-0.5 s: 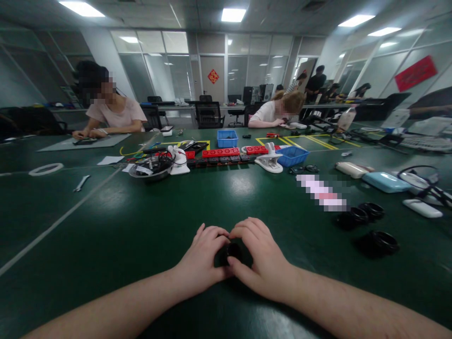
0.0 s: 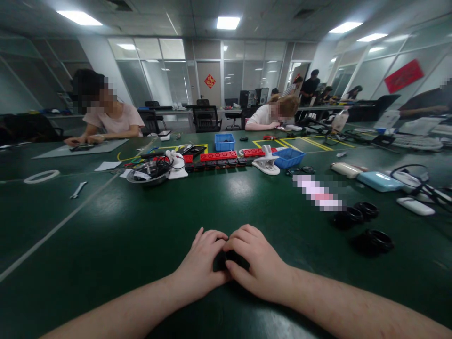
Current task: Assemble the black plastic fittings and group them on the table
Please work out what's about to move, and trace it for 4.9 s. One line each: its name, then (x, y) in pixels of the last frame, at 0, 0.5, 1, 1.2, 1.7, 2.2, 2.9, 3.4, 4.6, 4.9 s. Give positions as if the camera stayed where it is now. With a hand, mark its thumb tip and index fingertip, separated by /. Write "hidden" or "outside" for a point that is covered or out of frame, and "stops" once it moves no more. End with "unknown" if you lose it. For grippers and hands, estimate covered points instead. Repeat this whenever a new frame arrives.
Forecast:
right hand: (230, 262)/(224, 255) (238, 269)/(223, 270) (229, 261)/(223, 243) (225, 264)/(224, 243) (234, 266)/(221, 262) (226, 268)/(224, 241) (232, 266)/(220, 255) (235, 268)/(219, 261) (232, 270)/(224, 266) (225, 267)/(226, 249)

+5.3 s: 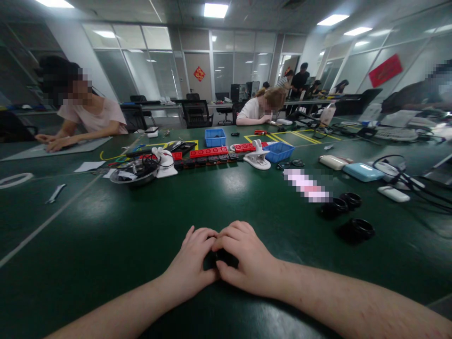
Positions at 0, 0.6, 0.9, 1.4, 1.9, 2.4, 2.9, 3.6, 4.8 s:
black plastic threaded fitting body: (214, 261) (223, 254) (223, 254) (225, 264) (220, 261) (225, 267) (219, 262) (224, 264) (226, 263)
black plastic ring nut: (225, 257) (223, 257) (225, 257) (224, 266) (218, 261) (220, 269) (215, 263) (219, 268) (223, 267)
left hand: (214, 266)/(224, 248) (211, 265)/(219, 226) (207, 262)/(223, 238) (213, 267)/(231, 260) (231, 275)/(212, 256) (211, 269)/(235, 265) (222, 271)/(221, 257) (213, 268)/(232, 264) (213, 271)/(236, 269)
right hand: (220, 262)/(214, 255) (237, 246)/(219, 228) (236, 271)/(216, 244) (225, 283)/(219, 262) (221, 283)/(219, 261) (226, 283)/(214, 264) (224, 281)/(218, 265) (223, 284)/(220, 264) (223, 284)/(223, 262)

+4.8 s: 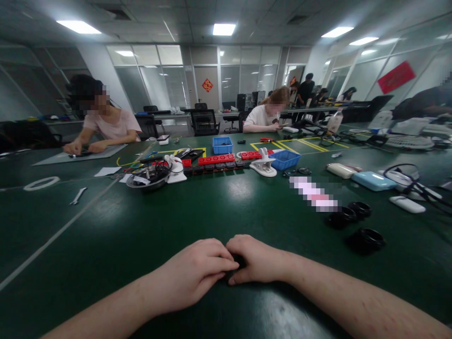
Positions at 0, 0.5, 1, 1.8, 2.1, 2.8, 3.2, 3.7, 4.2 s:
black plastic threaded fitting body: (234, 267) (234, 264) (232, 263) (232, 268) (228, 265) (225, 264) (231, 269) (229, 264) (226, 263)
black plastic ring nut: (232, 269) (231, 265) (229, 264) (229, 269) (224, 265) (221, 266) (229, 271) (226, 265) (223, 264)
left hand: (222, 272)/(244, 272) (229, 271)/(233, 263) (241, 264)/(227, 263) (221, 271)/(238, 266) (227, 277)/(228, 262) (233, 271)/(233, 255) (220, 273)/(241, 271) (228, 273)/(226, 263) (235, 273)/(232, 256)

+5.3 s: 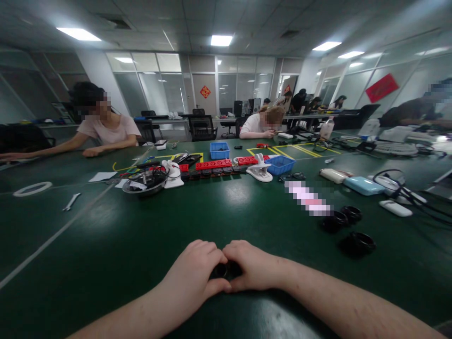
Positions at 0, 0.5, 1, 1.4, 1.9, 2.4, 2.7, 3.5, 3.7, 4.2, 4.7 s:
left hand: (225, 285)/(226, 269) (229, 278)/(233, 260) (216, 279)/(238, 281) (218, 278)/(235, 278) (232, 272)/(223, 270) (229, 275)/(232, 259) (214, 276)/(235, 281) (221, 280)/(226, 269) (224, 279)/(219, 269) (230, 279)/(222, 262) (215, 275)/(238, 280)

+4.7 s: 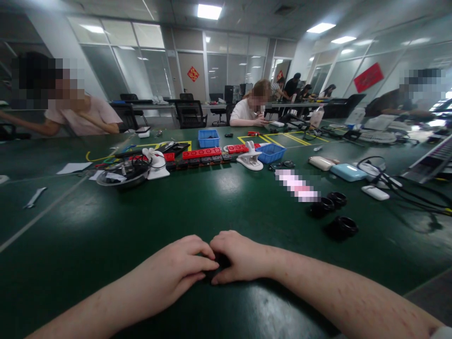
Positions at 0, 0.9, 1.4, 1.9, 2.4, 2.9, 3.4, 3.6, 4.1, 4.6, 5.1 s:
black plastic threaded fitting body: (217, 266) (215, 264) (211, 264) (214, 269) (210, 263) (209, 265) (217, 267) (216, 268) (209, 264) (207, 263) (216, 268)
black plastic ring nut: (213, 269) (211, 265) (208, 266) (210, 272) (207, 266) (206, 267) (214, 269) (213, 270) (206, 266) (204, 266) (213, 270)
left hand: (201, 270)/(225, 273) (210, 272)/(214, 262) (222, 277)/(217, 248) (196, 273)/(225, 266) (206, 276)/(216, 263) (219, 277)/(207, 256) (198, 271)/(226, 270) (200, 271)/(223, 267) (214, 276)/(211, 261) (218, 279)/(208, 260) (203, 271)/(224, 269)

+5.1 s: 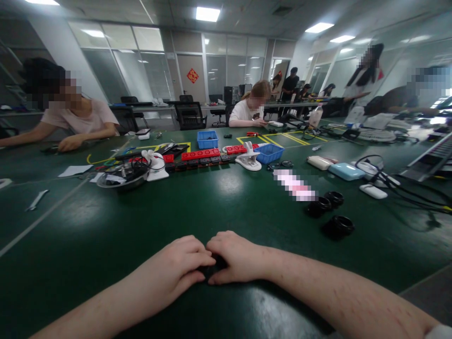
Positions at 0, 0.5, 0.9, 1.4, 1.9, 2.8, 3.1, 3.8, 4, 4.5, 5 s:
black plastic threaded fitting body: (213, 267) (207, 263) (205, 263) (203, 266) (203, 266) (201, 251) (199, 245) stops
black plastic ring nut: (210, 269) (204, 265) (203, 265) (203, 268) (207, 266) (211, 233) (221, 228) (224, 227) (223, 223) (222, 235) (221, 237)
left hand: (199, 270)/(220, 269) (208, 271)/(204, 261) (219, 263)/(198, 260) (199, 277)/(198, 240) (208, 294)/(209, 255) (206, 263)/(204, 252) (204, 255)/(201, 246) stops
right hand: (210, 287)/(212, 263) (210, 286)/(209, 263) (212, 283)/(212, 264) (210, 299)/(202, 257) (198, 300)/(199, 253) (212, 245)/(202, 222) (217, 237)/(212, 217) (219, 234)/(220, 231) (220, 232)/(220, 229) (218, 242)/(222, 242) (218, 243)/(215, 232)

